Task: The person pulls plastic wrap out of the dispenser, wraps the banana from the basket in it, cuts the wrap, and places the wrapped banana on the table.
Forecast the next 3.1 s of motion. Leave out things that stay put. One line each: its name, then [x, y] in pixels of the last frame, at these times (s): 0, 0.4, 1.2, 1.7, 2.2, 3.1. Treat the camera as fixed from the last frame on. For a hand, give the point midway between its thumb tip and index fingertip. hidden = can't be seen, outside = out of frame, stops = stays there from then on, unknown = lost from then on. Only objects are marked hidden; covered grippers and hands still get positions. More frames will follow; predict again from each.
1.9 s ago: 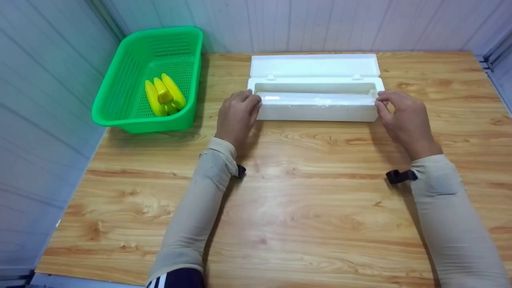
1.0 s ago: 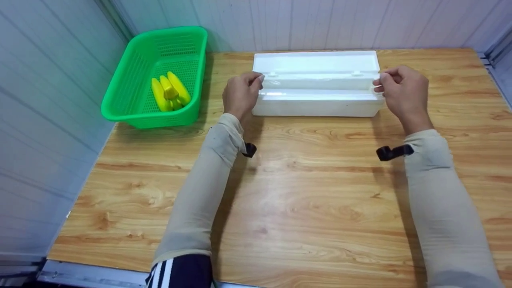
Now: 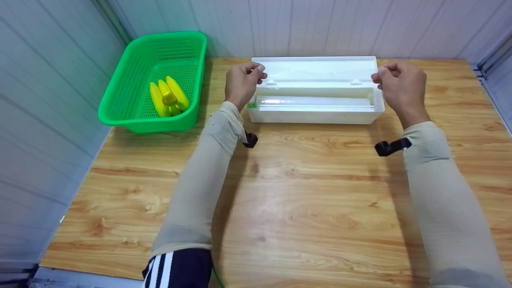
clear plastic wrap sheet: [318, 85] [317, 85] [319, 81] [320, 78] [321, 70] [326, 54]
left hand: [261, 68] [263, 68] [263, 63] [263, 61] [260, 50] [254, 23]
right hand: [378, 69] [374, 71] [377, 65] [380, 62] [391, 50] [415, 20]

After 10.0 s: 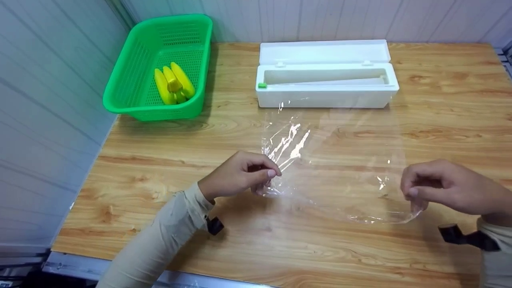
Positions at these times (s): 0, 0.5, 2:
left hand: [275, 174] [274, 196] [265, 98]
right hand: [408, 192] [388, 205] [390, 102]

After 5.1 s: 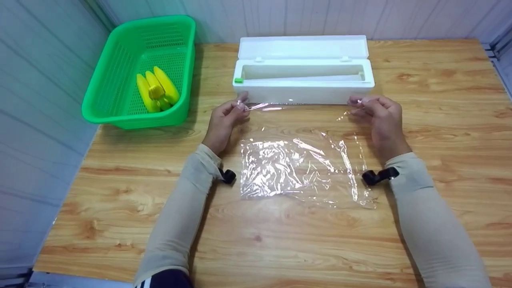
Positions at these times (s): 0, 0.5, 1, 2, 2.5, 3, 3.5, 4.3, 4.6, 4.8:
left hand: [242, 107] [245, 111] [249, 116] [249, 143] [248, 149] [247, 146] [244, 131] [190, 91] [166, 84] [157, 85]
right hand: [358, 100] [354, 110] [352, 113] [349, 130] [349, 136] [349, 142] [352, 134] [359, 128] stops

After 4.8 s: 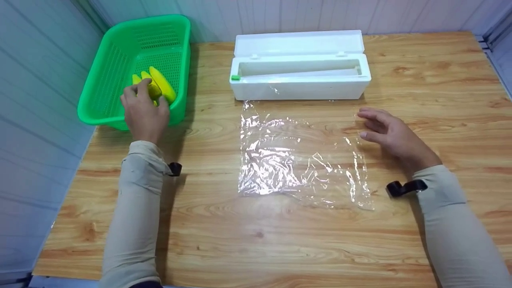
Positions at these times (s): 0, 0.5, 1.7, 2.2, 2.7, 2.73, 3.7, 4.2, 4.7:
yellow banana bunch: [157, 86] [156, 86] [159, 87] [156, 63] [156, 51] [156, 50] [169, 48] [179, 85] [207, 89]
left hand: [154, 84] [153, 86] [144, 82] [141, 74] [140, 67] [140, 67] [136, 59] [133, 56] [165, 57]

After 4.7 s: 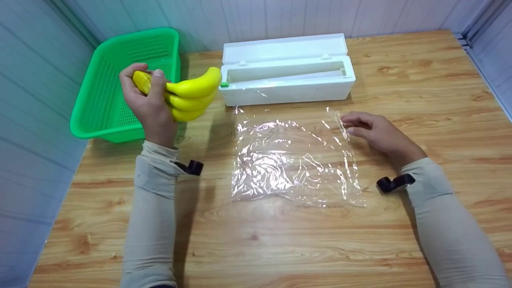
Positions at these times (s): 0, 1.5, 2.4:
yellow banana bunch: [189, 94] [251, 116] [274, 130]
left hand: [152, 67] [225, 85] [247, 95]
right hand: [342, 124] [319, 121] [308, 116]

